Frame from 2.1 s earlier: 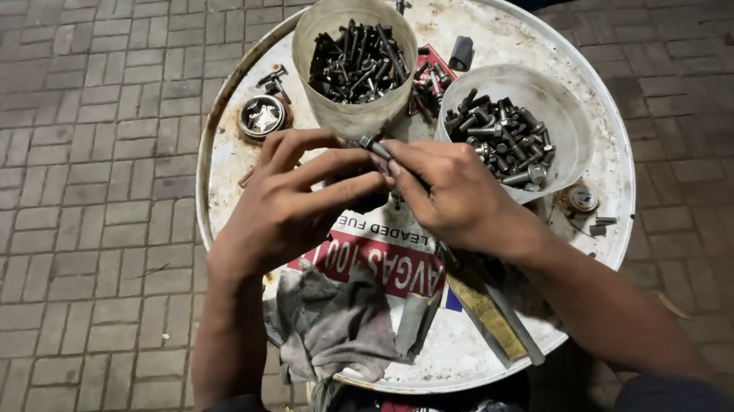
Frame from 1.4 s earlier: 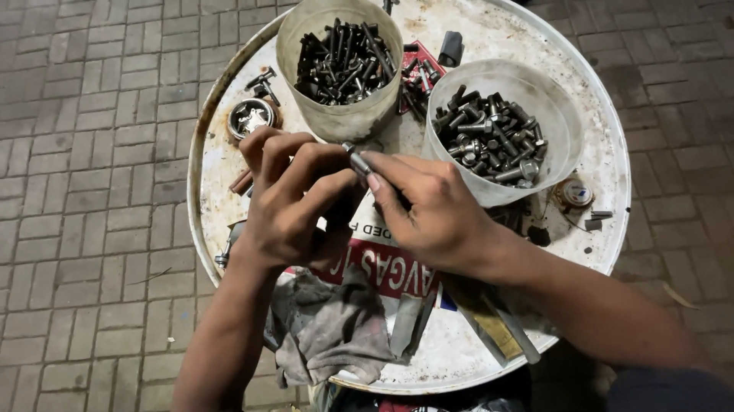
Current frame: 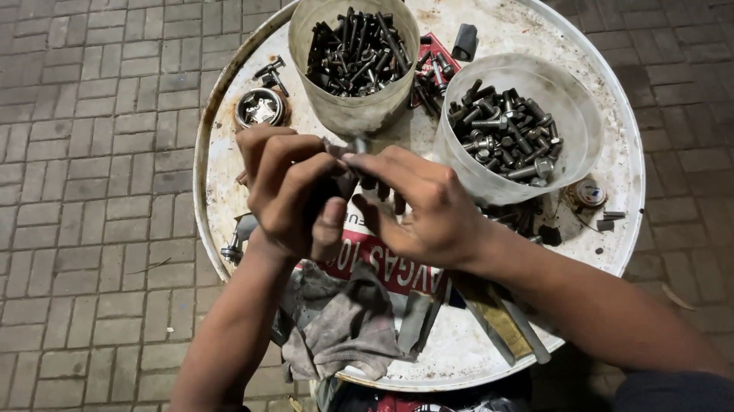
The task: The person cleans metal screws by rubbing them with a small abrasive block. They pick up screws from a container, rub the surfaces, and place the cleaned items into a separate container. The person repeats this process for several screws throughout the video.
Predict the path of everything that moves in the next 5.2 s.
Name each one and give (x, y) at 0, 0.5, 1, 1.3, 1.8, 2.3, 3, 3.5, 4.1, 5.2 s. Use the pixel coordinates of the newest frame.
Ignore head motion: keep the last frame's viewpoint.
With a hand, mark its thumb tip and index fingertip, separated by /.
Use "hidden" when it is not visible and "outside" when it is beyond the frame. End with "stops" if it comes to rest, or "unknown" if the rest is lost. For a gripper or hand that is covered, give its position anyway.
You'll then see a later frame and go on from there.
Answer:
steel hex-head bolt: (360, 149) hidden hidden hidden hidden (405, 130) (404, 141) (378, 143) (376, 138) (370, 150)
small dark abrasive block with pinkish sandpaper: (342, 176) (363, 205) (364, 165) (379, 134) (379, 139) (377, 147) (364, 144) (354, 144) (360, 154) (361, 160)
left hand: (333, 202)/(332, 168) (384, 215)/(366, 177) (384, 198)/(344, 135) (374, 192)/(329, 145) (356, 152)/(380, 128) (361, 170)/(377, 146) (339, 171)/(354, 133) (329, 163)/(352, 142) (354, 153)/(351, 155) (335, 174)/(348, 155)
right hand: (365, 198)/(345, 157) (371, 220)/(353, 164) (365, 175)/(378, 136) (374, 137)/(406, 104) (407, 127)/(396, 124) (410, 158)/(393, 137) (407, 154)/(408, 139) (382, 161)/(385, 154) (384, 160)/(373, 136) (384, 171)/(361, 141)

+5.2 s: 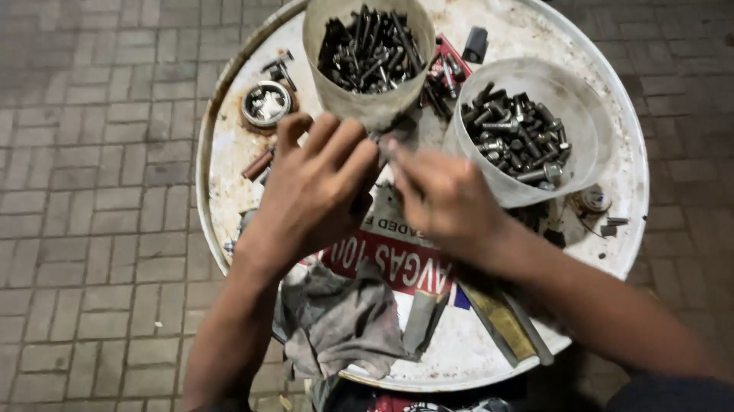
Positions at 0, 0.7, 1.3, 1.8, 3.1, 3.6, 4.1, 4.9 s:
steel hex-head bolt: (387, 150) (391, 168) (387, 165) (389, 165) (385, 166) (383, 143) (383, 142) (385, 154)
left hand: (350, 173)/(366, 155) (359, 172)/(375, 159) (358, 187)/(381, 148) (367, 179)/(377, 151) (359, 177)/(372, 147) (361, 170)/(365, 155) (364, 171)/(364, 157) (357, 176)/(371, 145)
right hand: (400, 172)/(379, 141) (396, 191)/(381, 170) (397, 191)/(381, 161) (389, 191)/(384, 207) (395, 184)/(377, 165) (394, 168)/(384, 137) (393, 164)/(382, 140) (396, 168)/(374, 155)

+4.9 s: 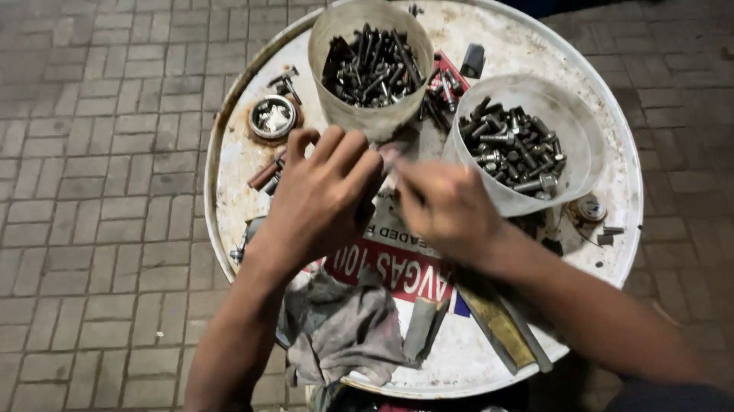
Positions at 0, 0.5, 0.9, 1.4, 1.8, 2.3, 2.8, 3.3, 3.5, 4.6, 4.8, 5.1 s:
left hand: (362, 185)/(376, 155) (368, 180)/(379, 161) (355, 180)/(372, 156) (372, 174)/(369, 161) (360, 180)/(370, 151) (369, 177)/(367, 162) (369, 180)/(371, 146) (378, 164)/(367, 162) (361, 172)/(373, 147) (364, 175)/(368, 153) (371, 172)/(370, 153) (363, 177)/(362, 154)
right hand: (401, 178)/(380, 165) (393, 196)/(378, 164) (396, 166)/(387, 145) (387, 191)/(377, 188) (393, 166)/(382, 147) (390, 187)/(380, 179) (394, 181)/(399, 201) (392, 172)/(386, 160) (393, 168)/(379, 147) (393, 186)/(382, 167) (389, 188)/(377, 175) (385, 191)/(378, 168)

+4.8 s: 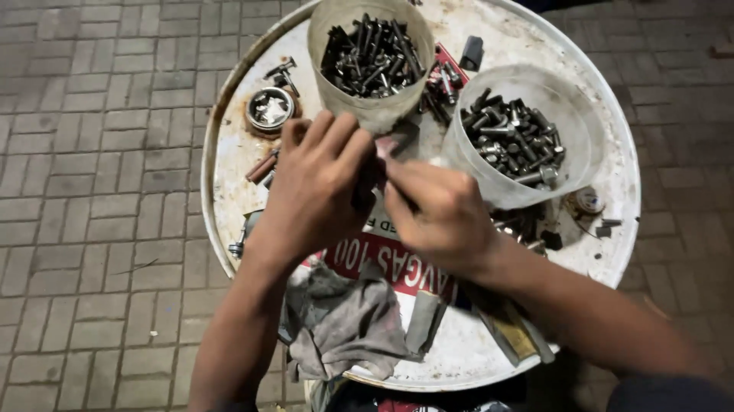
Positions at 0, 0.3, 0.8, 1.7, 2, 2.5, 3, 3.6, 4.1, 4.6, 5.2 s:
steel hex-head bolt: (387, 161) (383, 156) (382, 151) (386, 151) (386, 160) (385, 149) (386, 149) (388, 152) (386, 171) (392, 143) (389, 145)
left hand: (370, 167)/(369, 148) (361, 173)/(361, 149) (362, 172)/(364, 140) (354, 174)/(372, 155) (365, 177)/(369, 170) (356, 172)/(371, 159) (356, 169)/(370, 160) (351, 173)/(371, 162) (368, 172)/(370, 170) (357, 171)/(371, 162) (361, 166)/(367, 166)
right hand: (389, 184)/(377, 170) (385, 187)/(377, 163) (387, 181)/(382, 156) (389, 177)/(375, 160) (397, 184)/(378, 151) (391, 165)/(379, 147) (391, 165)/(383, 145) (394, 168)/(383, 150) (388, 192)/(380, 170) (398, 161)/(395, 137) (398, 164)/(389, 137)

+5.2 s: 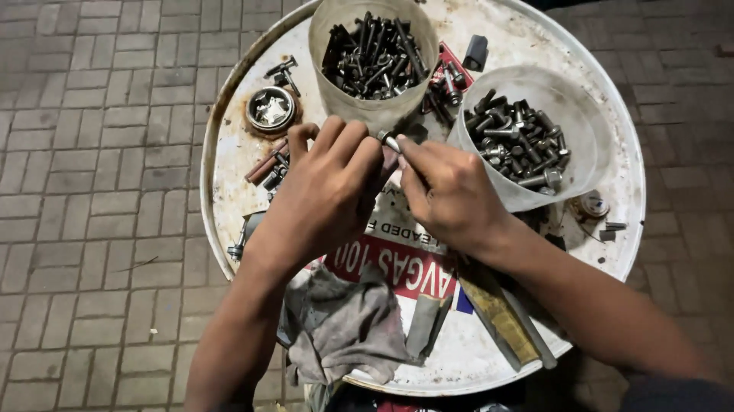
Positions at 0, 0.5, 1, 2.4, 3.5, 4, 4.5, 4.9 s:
steel hex-head bolt: (392, 144) (389, 159) (391, 155) (386, 158) (383, 154) (388, 153) (391, 163) (389, 143)
left hand: (364, 166)/(371, 166) (364, 172)/(370, 168) (360, 181)/(376, 163) (361, 177)/(376, 159) (369, 172)/(367, 167) (370, 175)/(371, 162) (365, 171)/(372, 161) (352, 179)/(372, 155)
right hand: (401, 164)/(393, 137) (398, 188)/(380, 160) (404, 183)/(384, 172) (396, 174)/(382, 152) (390, 176)/(373, 156) (395, 168)/(384, 155) (397, 183)/(382, 169) (397, 158)/(389, 141)

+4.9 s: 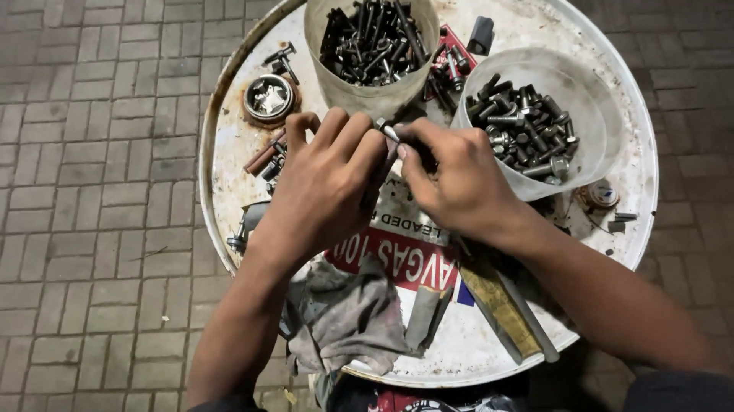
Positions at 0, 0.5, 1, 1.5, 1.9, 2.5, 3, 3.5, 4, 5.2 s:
steel hex-head bolt: (391, 134) (393, 158) (391, 156) (387, 155) (392, 151) (390, 144) (390, 150) (392, 137) (393, 155) (389, 157)
small dark abrasive block with pinkish sandpaper: (388, 152) (388, 153) (387, 150) (375, 154) (373, 155) (372, 154) (386, 156) (389, 156) (391, 149) (385, 150)
left hand: (354, 172)/(373, 147) (361, 174)/(378, 155) (351, 181)/(373, 154) (362, 164)/(355, 157) (378, 149)/(355, 156) (379, 150)/(356, 157) (344, 173)/(375, 150) (344, 169)/(385, 142) (356, 172)/(379, 154) (355, 168)/(369, 154)
right hand: (399, 150)/(390, 132) (396, 175)/(377, 153) (393, 175)/(376, 146) (390, 178)/(383, 144) (393, 170)/(389, 140) (393, 165)/(390, 128) (402, 168)/(376, 140) (405, 155)/(391, 132) (394, 177)/(397, 188) (391, 181)/(388, 196)

